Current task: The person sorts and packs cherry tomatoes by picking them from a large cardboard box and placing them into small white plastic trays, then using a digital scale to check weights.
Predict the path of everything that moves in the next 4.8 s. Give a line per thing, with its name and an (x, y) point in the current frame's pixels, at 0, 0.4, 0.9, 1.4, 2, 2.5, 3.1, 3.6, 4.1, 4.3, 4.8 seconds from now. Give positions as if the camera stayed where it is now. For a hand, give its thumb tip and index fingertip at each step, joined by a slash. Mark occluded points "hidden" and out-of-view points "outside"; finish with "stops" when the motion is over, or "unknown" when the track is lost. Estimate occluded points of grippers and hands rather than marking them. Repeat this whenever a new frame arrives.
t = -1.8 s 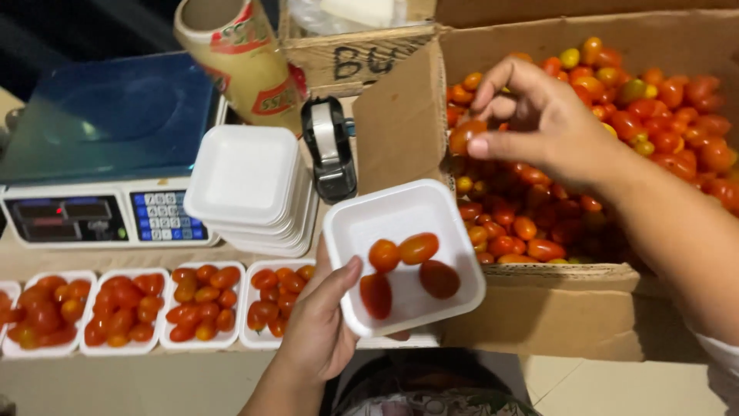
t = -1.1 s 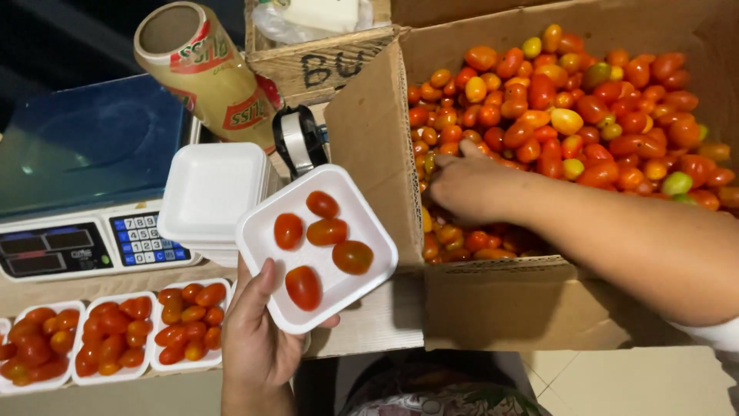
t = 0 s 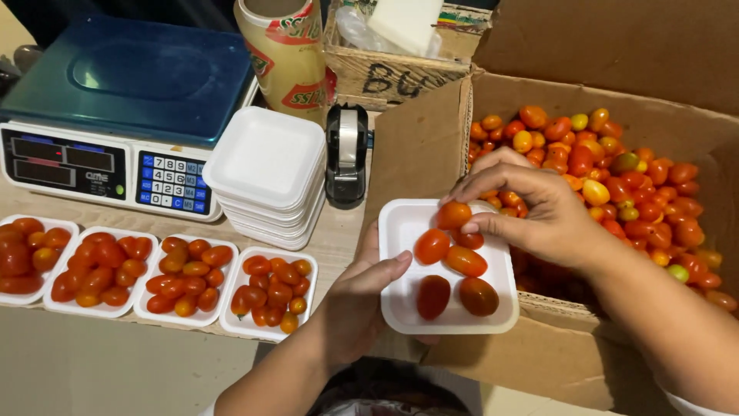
white foam tray with tomatoes: (448, 266) (434, 261) (375, 248) (367, 256) (381, 265) (380, 267) (380, 273) (424, 281) (359, 253) (370, 255) (400, 265)
small red cherry tomato: (469, 237) (470, 226) (403, 206) (399, 216) (412, 226) (411, 229) (410, 233) (400, 222) (390, 212) (401, 217) (432, 229)
red-orange cherry tomato: (454, 215) (443, 223) (378, 210) (375, 220) (388, 229) (387, 232) (386, 237) (435, 243) (368, 217) (380, 221) (409, 232)
round yellow-orange cherry tomato: hidden hidden hidden hidden hidden hidden hidden (408, 239) (321, 224) (334, 226) (359, 235)
left hand: (408, 256)/(414, 214) (393, 255)/(385, 207) (338, 246)/(340, 205) (331, 255)/(336, 214) (341, 261)/(344, 215) (339, 264)/(342, 218) (340, 269)/(332, 218) (377, 265)/(385, 225) (320, 242)/(332, 213) (333, 240)/(345, 214) (354, 252)/(358, 214)
right hand: (466, 227)/(464, 204) (488, 174)/(470, 163) (473, 229)/(463, 230) (475, 221)/(462, 214) (454, 231)/(454, 207) (456, 227)/(457, 210) (473, 213)/(480, 189) (434, 260)/(419, 212) (452, 240)/(464, 227) (446, 250)/(456, 236) (505, 175)/(511, 145)

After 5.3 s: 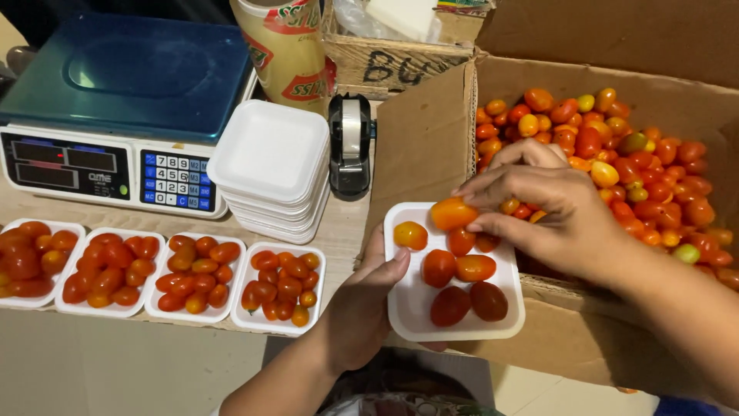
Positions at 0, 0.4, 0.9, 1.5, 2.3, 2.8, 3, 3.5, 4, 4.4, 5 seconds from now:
white foam tray with tomatoes: (454, 272) (454, 272) (455, 278) (375, 249) (397, 246) (436, 255) (408, 252) (388, 249) (392, 247) (417, 248) (420, 248)
small red cherry tomato: (487, 240) (490, 242) (494, 252) (411, 208) (431, 209) (437, 214) (440, 215) (420, 210) (424, 209) (451, 211) (453, 212)
red-orange cherry tomato: (461, 240) (462, 243) (466, 250) (388, 219) (409, 220) (415, 222) (417, 224) (399, 221) (403, 220) (427, 221) (430, 222)
round yellow-orange cherry tomato: (410, 236) (411, 237) (413, 245) (339, 227) (358, 226) (393, 224) (365, 231) (351, 229) (353, 227) (375, 227) (377, 228)
oblong orange cherry tomato: (454, 214) (445, 220) (445, 231) (364, 208) (384, 209) (391, 213) (393, 214) (376, 210) (380, 209) (403, 209) (404, 211)
oval red cherry tomato: hidden hidden hidden hidden (495, 152) (400, 267) (379, 264) (361, 260) (366, 258) (386, 260) (389, 259)
dark red cherry tomato: hidden hidden hidden hidden hidden hidden hidden hidden (500, 168) (528, 136) (514, 137)
left hand: (409, 249)/(418, 219) (409, 250)/(418, 220) (404, 251)/(419, 226) (328, 230)/(345, 203) (344, 232)/(353, 200) (374, 231)/(393, 205) (350, 241)/(367, 216) (332, 238)/(360, 211) (337, 234)/(361, 208) (358, 233)/(377, 202) (364, 231)/(378, 205)
right hand: (473, 229)/(471, 208) (469, 227)/(461, 213) (462, 230)/(442, 219) (491, 219)/(472, 212) (502, 163)/(495, 142) (431, 249)/(395, 236) (476, 175)/(458, 163) (477, 261)/(465, 250) (510, 179)/(484, 165) (536, 155)/(522, 126) (526, 148)/(508, 122)

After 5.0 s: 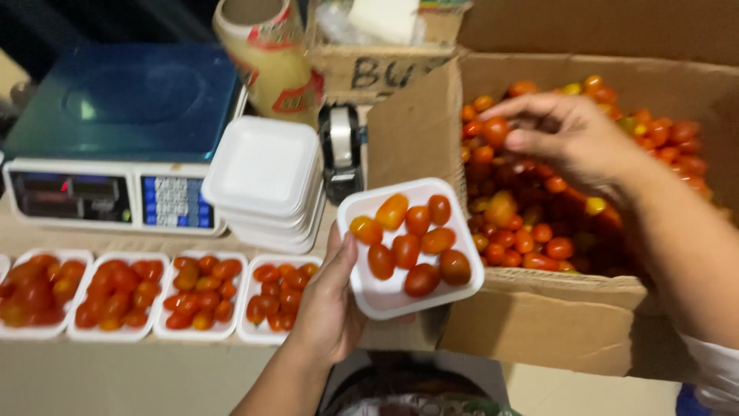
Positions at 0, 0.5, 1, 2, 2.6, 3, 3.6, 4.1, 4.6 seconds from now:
white foam tray with tomatoes: (410, 247) (417, 248) (420, 252) (398, 249) (404, 250) (411, 246) (407, 241) (401, 246) (395, 246)
dark red cherry tomato: (495, 131) (467, 189) (402, 237) (380, 233) (386, 236) (395, 230) (403, 222) (384, 234) (377, 231)
orange-red cherry tomato: hidden hidden hidden hidden (475, 164) (484, 164) (403, 283) (374, 294) (370, 289)
left hand: (353, 234)/(367, 207) (358, 232)/(373, 213) (359, 235)/(375, 212) (337, 239)/(368, 213) (341, 241)/(362, 210) (351, 235)/(365, 206) (362, 227)/(377, 203) (342, 240)/(344, 212) (337, 238)/(362, 212)
right hand: (508, 141)/(488, 116) (483, 203)/(456, 171) (433, 229)/(404, 209) (465, 268)/(461, 248) (488, 178)/(466, 160) (490, 183)/(486, 157) (417, 298)/(396, 269) (486, 174)/(472, 172) (493, 265)/(452, 256)

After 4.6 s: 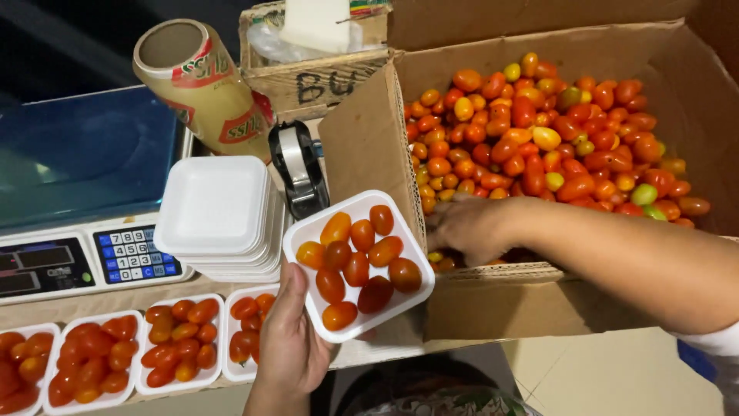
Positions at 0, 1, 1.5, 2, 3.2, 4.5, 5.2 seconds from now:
white foam tray with tomatoes: (358, 266) (364, 262) (362, 261) (365, 263) (349, 265) (377, 272) (373, 279)
red-orange cherry tomato: (363, 235) (368, 232) (370, 228) (373, 229) (352, 233) (387, 236) (386, 239)
round yellow-orange cherry tomato: (312, 254) (316, 252) (321, 247) (326, 247) (302, 255) (335, 255) (334, 259)
oblong orange cherry tomato: (336, 228) (340, 226) (343, 220) (346, 222) (324, 228) (359, 230) (358, 233)
oval red cherry tomato: (330, 284) (335, 282) (341, 274) (346, 274) (319, 283) (354, 286) (353, 290)
dark red cherry tomato: (337, 254) (344, 252) (351, 243) (354, 243) (327, 253) (366, 253) (365, 259)
orange-red cherry tomato: (339, 315) (346, 313) (353, 304) (357, 304) (331, 314) (365, 317) (364, 324)
oval yellow-orange cherry tomato: hidden (437, 139) (439, 167) (395, 243) (344, 279) (384, 282) (382, 292)
left hand: (296, 270)/(319, 237) (299, 265)/(319, 233) (307, 260)/(322, 227) (312, 260)/(327, 230) (283, 273)/(303, 236) (318, 266)/(341, 237) (319, 271)/(336, 231)
right hand: (466, 259)/(427, 257) (448, 151)/(422, 128) (454, 174)/(438, 146) (414, 255)/(405, 225) (450, 241)/(440, 228) (419, 290)/(393, 259) (414, 290)/(387, 261)

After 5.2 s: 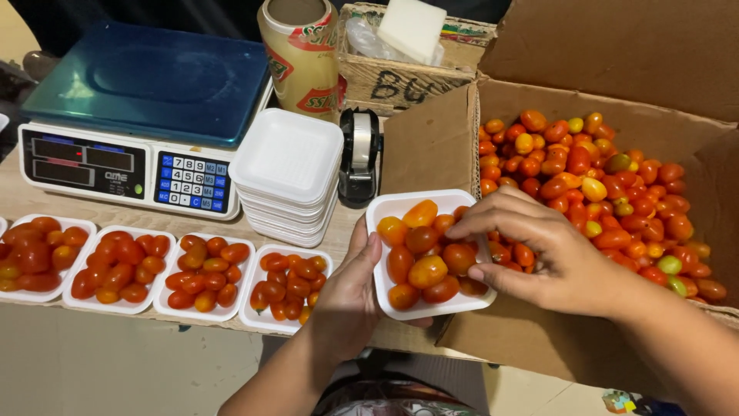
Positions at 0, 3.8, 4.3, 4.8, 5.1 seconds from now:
white foam tray with tomatoes: (431, 254) (155, 72) stops
left hand: (380, 235)/(397, 209) (186, 130)/(141, 94) (519, 321)/(532, 295) (525, 298)/(534, 273) (506, 313)/(528, 283)

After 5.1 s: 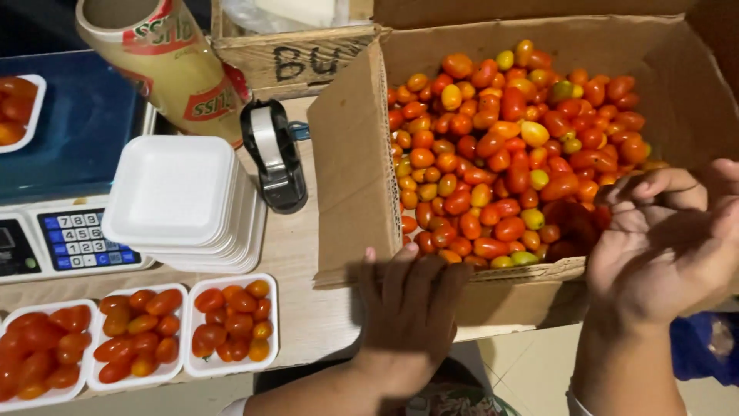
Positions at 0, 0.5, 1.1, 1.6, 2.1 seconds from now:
large red-orange cherry tomato: hidden hidden hidden (486, 113) (476, 133)
left hand: (449, 300)/(463, 266) (460, 276)/(462, 270) (458, 275)/(459, 272) (455, 279)/(459, 273) (454, 301)/(460, 273)
right hand: (735, 205)/(714, 165) (591, 139)/(604, 125) (485, 149)/(483, 130) (503, 113)/(479, 100) (496, 151)/(496, 115)

